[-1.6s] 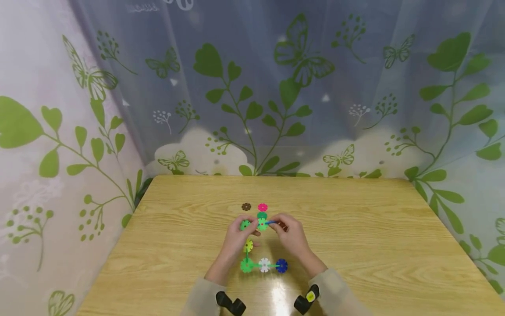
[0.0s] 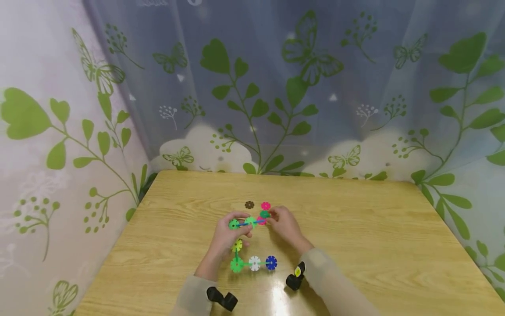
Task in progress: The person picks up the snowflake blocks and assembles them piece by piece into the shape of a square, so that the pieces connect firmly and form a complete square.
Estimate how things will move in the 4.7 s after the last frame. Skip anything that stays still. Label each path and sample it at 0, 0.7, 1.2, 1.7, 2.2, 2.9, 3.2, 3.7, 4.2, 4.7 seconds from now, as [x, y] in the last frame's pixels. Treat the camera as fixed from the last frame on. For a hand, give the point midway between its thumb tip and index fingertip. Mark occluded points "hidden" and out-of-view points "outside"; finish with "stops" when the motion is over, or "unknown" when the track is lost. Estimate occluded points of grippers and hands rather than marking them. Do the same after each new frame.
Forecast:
right hand: [266, 213] [267, 211] [276, 208] [275, 212] [275, 211] [275, 210] [275, 210] [273, 213] stops

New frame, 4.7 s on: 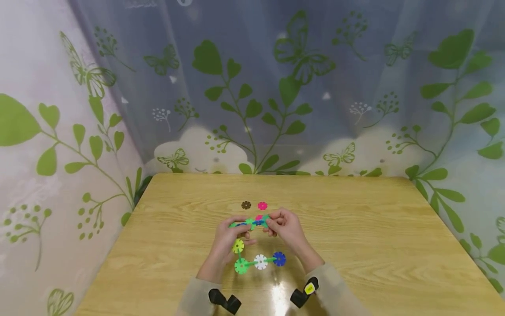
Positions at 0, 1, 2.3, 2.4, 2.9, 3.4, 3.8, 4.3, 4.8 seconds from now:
multicolored snowflake block assembly: [238, 246] [244, 245] [258, 264] [258, 267] [257, 268] [247, 264] [247, 265] [247, 264] [249, 260]
teal snowflake block: [266, 221] [270, 214] [267, 221] [265, 223] [260, 224] [249, 220] [250, 221] [249, 220] [248, 218]
left hand: [251, 218] [253, 212] [256, 212] [259, 214] [261, 220] [250, 215] stops
right hand: [267, 216] [272, 207] [268, 213] [265, 215] [261, 213] [268, 212] [261, 213] [260, 217] [266, 215]

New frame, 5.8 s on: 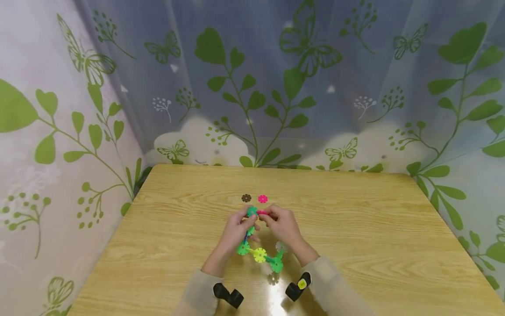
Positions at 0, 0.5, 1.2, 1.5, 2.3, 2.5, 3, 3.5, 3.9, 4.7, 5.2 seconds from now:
multicolored snowflake block assembly: [260, 255] [263, 252] [265, 252] [259, 255] [251, 253] [250, 253] [249, 255] [248, 255] [247, 255] [250, 254] [253, 253]
teal snowflake block: [252, 212] [252, 212] [252, 213] [251, 212] [242, 211] stops
pink snowflake block: [263, 212] [261, 213] [260, 215] [260, 214] [251, 214] stops
pink snowflake block: [263, 198] [263, 198] [263, 198] [263, 198] [263, 198] [263, 198] [263, 199] [263, 199] [263, 202] [265, 210] [261, 215]
left hand: [257, 207] [255, 208] [258, 213] [255, 208] [247, 206] [246, 207] [246, 209] [245, 208] [244, 208] [245, 204] [246, 204]
right hand: [260, 214] [260, 214] [259, 216] [258, 214] [266, 204] [266, 199] [262, 193] [261, 195] [262, 200] [263, 206] [260, 210]

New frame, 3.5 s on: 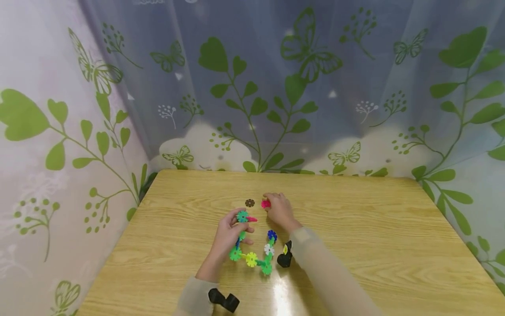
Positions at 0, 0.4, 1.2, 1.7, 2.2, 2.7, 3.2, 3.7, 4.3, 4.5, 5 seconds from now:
pink snowflake block: [252, 219] [251, 219] [252, 218] [253, 218] hidden hidden hidden hidden [242, 220] stops
pink snowflake block: [266, 204] [266, 206] [267, 214] [263, 219] [259, 222] [259, 224] [256, 224] [256, 222] [251, 219] stops
left hand: [248, 212] [247, 212] [248, 209] [249, 208] [252, 212] [253, 214] [250, 213] [248, 212] [241, 209] [240, 209] [237, 210]
right hand: [264, 199] [265, 204] [266, 210] [263, 214] [260, 217] [258, 220] [257, 218] [257, 213] [257, 206] [256, 205] [252, 201]

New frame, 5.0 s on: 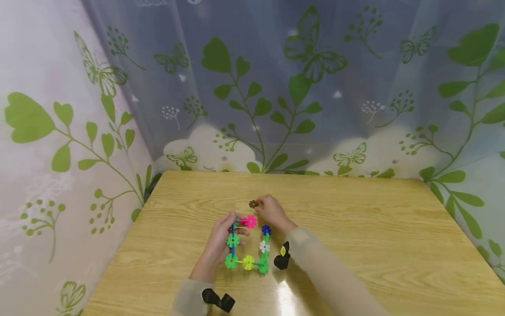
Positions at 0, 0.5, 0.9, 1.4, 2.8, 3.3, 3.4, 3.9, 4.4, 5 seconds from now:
multicolored snowflake block assembly: [249, 262] [247, 262] [247, 263] [249, 262] [260, 262] [262, 264] [263, 265] [264, 268] stops
teal snowflake block: [237, 221] [234, 221] [235, 221] [235, 221] [246, 223] [249, 226] [250, 226] hidden hidden hidden
pink snowflake block: [243, 220] [241, 220] [241, 221] [242, 221] [252, 218] [255, 220] [256, 220] [258, 223] stops
pink snowflake block: [251, 221] [249, 221] [249, 221] [250, 221] [261, 218] [264, 220] [265, 220] [266, 223] stops
brown snowflake block: [253, 204] [253, 204] [254, 207] [259, 208] [272, 219] [274, 220] [275, 220] [276, 223] stops
left hand: [240, 211] [239, 211] [239, 211] [240, 211] [251, 210] [254, 211] [255, 212] stops
right hand: [256, 202] [252, 202] [254, 205] [257, 205] [275, 216] [276, 217] [275, 218] [275, 220] stops

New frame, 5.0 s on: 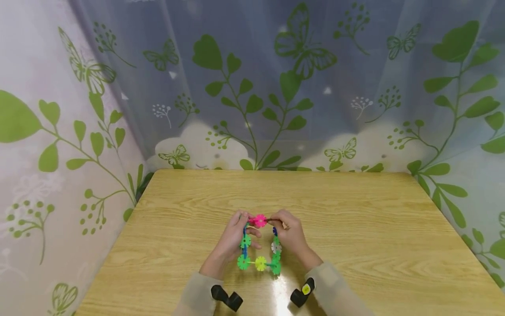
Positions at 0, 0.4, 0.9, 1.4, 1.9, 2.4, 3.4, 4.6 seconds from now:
brown snowflake block: [271, 219] [270, 217] [271, 216] [267, 213] [267, 211] [265, 210] [265, 218] [270, 220]
right hand: [268, 218] [268, 217] [269, 216] [281, 212] [277, 220] [278, 215] [273, 213] [278, 215]

